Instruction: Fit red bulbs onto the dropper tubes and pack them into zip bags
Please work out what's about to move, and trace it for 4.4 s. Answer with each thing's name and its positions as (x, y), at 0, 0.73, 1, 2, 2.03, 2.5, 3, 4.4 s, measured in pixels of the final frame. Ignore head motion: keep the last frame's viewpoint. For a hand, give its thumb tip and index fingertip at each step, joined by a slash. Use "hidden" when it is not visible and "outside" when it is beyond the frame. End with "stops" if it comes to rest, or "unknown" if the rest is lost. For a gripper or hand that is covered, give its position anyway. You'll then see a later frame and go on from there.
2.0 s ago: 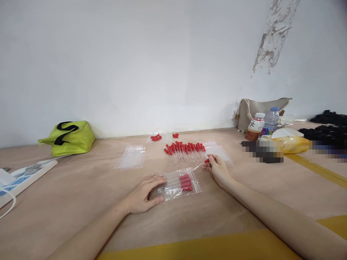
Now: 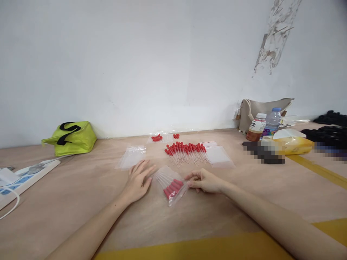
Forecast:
clear zip bag of droppers: (170, 185) (157, 165) (154, 156) stops
clear zip bag: hidden hidden hidden (171, 182) (173, 184) (177, 184) (178, 185) (182, 187)
dropper with red bulb: hidden hidden hidden hidden hidden hidden (199, 146) (183, 187)
left hand: (152, 177)/(157, 168) (156, 171)/(162, 166) (150, 161)/(155, 157) (164, 170)/(164, 169) (167, 175)/(167, 173) (170, 195)/(177, 181) (165, 188)/(171, 183) (168, 197)/(178, 187)
right hand: (187, 184)/(186, 181) (192, 181)/(190, 181) (192, 181)/(190, 181) (201, 166)/(199, 167) (202, 165)/(200, 165) (191, 149)/(192, 143) (197, 145)/(198, 136) (197, 183)/(192, 184)

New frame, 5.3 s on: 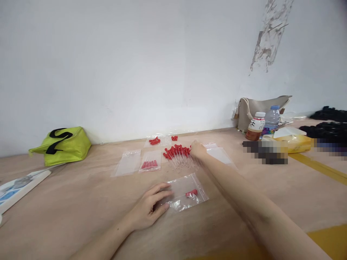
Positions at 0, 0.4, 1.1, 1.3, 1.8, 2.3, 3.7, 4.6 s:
dropper with red bulb: hidden (206, 158) (198, 176) (194, 186) (184, 195) (184, 195) (184, 195) hidden
dropper with red bulb: hidden hidden hidden hidden hidden hidden (207, 176) (183, 188)
right hand: (192, 151)/(191, 147) (205, 152)/(205, 150) (202, 173)/(206, 172) (202, 189)/(201, 183) (200, 190)/(196, 188) (192, 154)/(192, 153) (206, 173)/(212, 165) (200, 179)/(198, 176)

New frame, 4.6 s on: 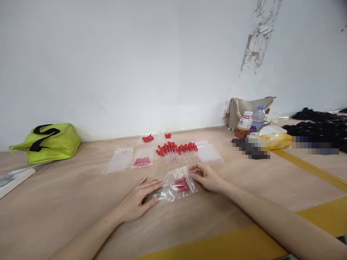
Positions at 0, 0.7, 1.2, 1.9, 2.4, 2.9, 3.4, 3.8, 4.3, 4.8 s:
dropper with red bulb: hidden (196, 148) (203, 141) (188, 172) (174, 182) (171, 179) stops
dropper with red bulb: hidden hidden hidden hidden hidden hidden (196, 147) (205, 164) (191, 172) (175, 184)
right hand: (191, 175)/(189, 171) (190, 142)/(190, 145) (204, 132)/(201, 133) (196, 162)/(198, 165) (183, 176)/(187, 176) (199, 150)/(198, 149) (192, 141)/(193, 141) (205, 160)/(210, 153) (196, 165)/(199, 164) (188, 177)/(188, 178)

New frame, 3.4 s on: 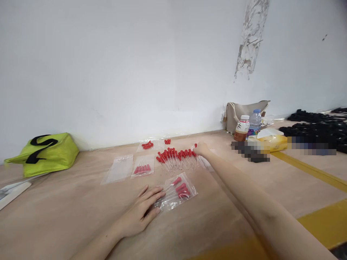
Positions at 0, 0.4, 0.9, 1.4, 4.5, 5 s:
clear zip bag: (175, 193) (175, 193) (177, 195) (177, 194) (145, 165) (145, 165)
clear zip bag: hidden hidden hidden hidden (105, 153) (171, 206)
dropper with red bulb: (197, 152) (207, 170) (194, 179) (177, 192) hidden hidden
left hand: (158, 208)/(167, 194) (158, 209)/(169, 197) (159, 209)/(169, 197) (160, 209)/(168, 190) (99, 157)/(99, 159) (158, 197)/(159, 186)
right hand: (192, 146)/(194, 146) (206, 165)/(212, 158) (198, 172)/(200, 170) (191, 184)/(191, 185) (198, 184)/(197, 183) (200, 156)/(200, 155)

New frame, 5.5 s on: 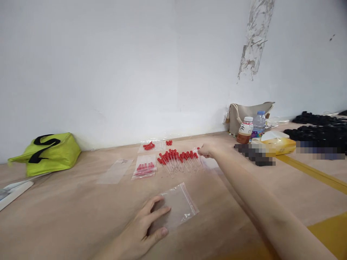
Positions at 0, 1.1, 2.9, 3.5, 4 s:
clear zip bag: (175, 207) (178, 208) (180, 206) (180, 206) (181, 204)
dropper with red bulb: (200, 155) (193, 191) (182, 205) stops
dropper with red bulb: hidden hidden (200, 151) (206, 175) (197, 185)
right hand: (199, 154)/(199, 152) (197, 185)/(200, 179) (193, 146)/(195, 147) (208, 168)/(210, 162) (202, 178)/(206, 175)

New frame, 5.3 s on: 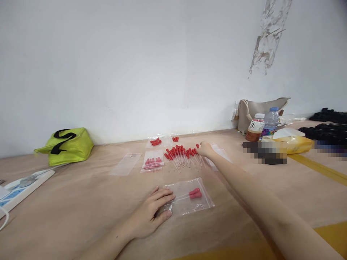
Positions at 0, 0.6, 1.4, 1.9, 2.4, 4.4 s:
dropper with red bulb: (200, 153) (209, 172) (192, 187) (185, 190) (185, 190) hidden
dropper with red bulb: hidden hidden hidden hidden (203, 153) (185, 190)
right hand: (197, 150)/(197, 145) (210, 167)/(215, 161) (201, 185)/(200, 184) (208, 166)/(207, 164) (202, 152)/(202, 147) (197, 154)/(196, 149)

